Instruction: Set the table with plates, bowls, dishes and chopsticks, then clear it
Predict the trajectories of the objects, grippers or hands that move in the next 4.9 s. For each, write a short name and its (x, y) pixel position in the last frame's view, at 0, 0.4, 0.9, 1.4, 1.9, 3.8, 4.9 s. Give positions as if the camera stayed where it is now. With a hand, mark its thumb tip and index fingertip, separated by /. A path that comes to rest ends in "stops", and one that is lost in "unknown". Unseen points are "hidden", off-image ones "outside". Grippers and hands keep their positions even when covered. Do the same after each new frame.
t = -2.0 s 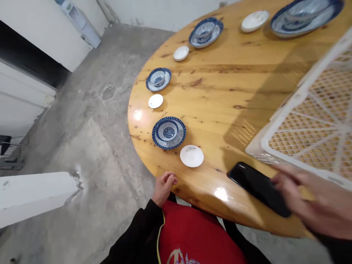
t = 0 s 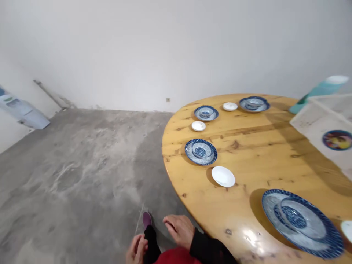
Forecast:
blue patterned bowl: (254, 103) (254, 103) (254, 103) (254, 103) (254, 103) (262, 99) (206, 115)
right hand: (167, 224)/(164, 225) (140, 193)/(139, 194) (143, 158)/(142, 160) (147, 131)/(146, 132) (156, 115)/(156, 117) (182, 106)/(181, 110) (207, 105)/(207, 111)

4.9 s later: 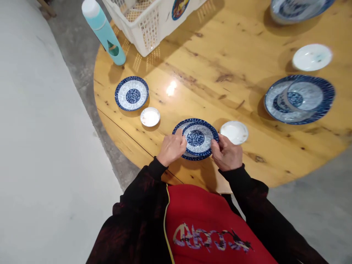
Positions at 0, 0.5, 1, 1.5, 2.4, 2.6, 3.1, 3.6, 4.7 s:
blue patterned bowl: (200, 138) (196, 138) (191, 140) (204, 170) (322, 189) (337, 161) (314, 90) (292, 90) (300, 96)
blue patterned bowl: (194, 143) (195, 140) (191, 141) (204, 173) (336, 196) outside (332, 88) (306, 89) (314, 93)
blue patterned bowl: (303, 96) (303, 96) (303, 96) (303, 96) (303, 96) (303, 96) (303, 96) (303, 96) (317, 89)
left hand: (183, 136)/(182, 135) (183, 137)/(180, 132) (181, 138)/(182, 138) (195, 170)/(198, 172) (328, 200)/(330, 207) outside/(349, 170) (321, 90)/(301, 95) (301, 94)/(284, 84) (314, 90)/(296, 82)
right hand: (212, 140)/(211, 137) (208, 140)/(211, 133) (205, 139)/(202, 142) (223, 176)/(217, 174) outside/(351, 196) outside outside (322, 84)/(314, 73) (341, 82)/(312, 83)

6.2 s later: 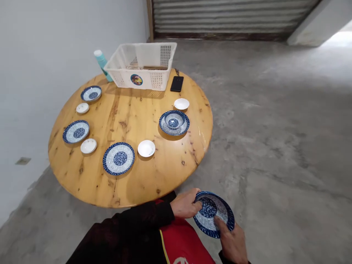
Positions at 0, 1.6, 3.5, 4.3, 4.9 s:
blue patterned bowl: (213, 213) (176, 120) (179, 125) (207, 128) (224, 134)
blue patterned bowl: (213, 213) (177, 121) (178, 124) (207, 128) (224, 134)
blue patterned bowl: (213, 212) (177, 121) (178, 122) (207, 126) (225, 133)
blue patterned bowl: (174, 121) (174, 121) (177, 123) (206, 128) (223, 134)
left hand: (203, 205)/(204, 198) (168, 122)/(167, 124) (175, 122)/(165, 121) (204, 123)/(193, 121) unknown
right hand: (217, 214)/(214, 213) (180, 117)/(182, 118) (184, 122)/(173, 117) (210, 128)/(200, 126) (231, 132)/(219, 130)

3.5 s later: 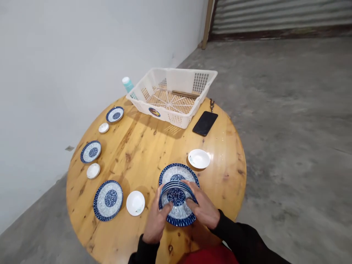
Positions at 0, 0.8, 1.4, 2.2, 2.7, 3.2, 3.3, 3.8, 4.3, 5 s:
blue patterned bowl: (178, 203) outside outside outside outside (294, 65) (270, 45) (180, 65) (153, 88) (148, 97)
blue patterned bowl: (178, 201) (213, 244) outside outside outside (274, 84) (250, 67) (177, 82) (153, 99) (149, 105)
blue patterned bowl: (178, 199) (213, 243) outside outside outside (272, 85) (249, 68) (177, 82) (154, 100) (150, 106)
blue patterned bowl: (178, 197) (212, 238) (243, 259) outside outside (268, 89) (245, 73) (178, 85) (155, 101) (151, 107)
left hand: (171, 202)/(165, 184) (203, 245)/(197, 215) unknown
right hand: (187, 201)/(178, 182) (219, 247)/(207, 222) outside/(241, 246) outside unknown

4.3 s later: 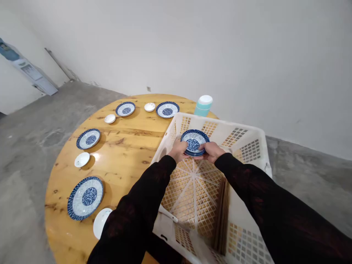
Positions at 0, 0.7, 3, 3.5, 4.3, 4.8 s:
left hand: (191, 145)/(189, 142) (188, 138)/(184, 137) outside unknown
right hand: (197, 151)/(198, 144) (192, 145)/(193, 140) outside outside/(9, 263) (6, 194)/(14, 193) (34, 157)/(38, 158)

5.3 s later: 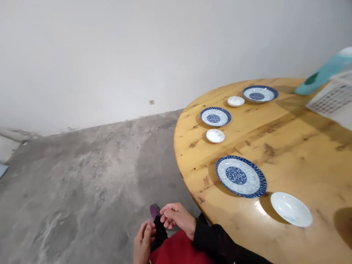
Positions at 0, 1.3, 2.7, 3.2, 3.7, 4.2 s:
blue patterned plate: (260, 94) (260, 94) (265, 92) (271, 81) (219, 112) (214, 119)
left hand: (151, 222)/(152, 222) (156, 115)/(156, 121) (254, 84)/(249, 85) (253, 75)/(250, 77) (219, 95)/(214, 95) (216, 102)/(211, 101)
right hand: (161, 214)/(161, 214) (164, 119)/(164, 122) (193, 112)/(190, 119) (197, 113)/(194, 119) (217, 106)/(213, 113) (210, 117)/(210, 123)

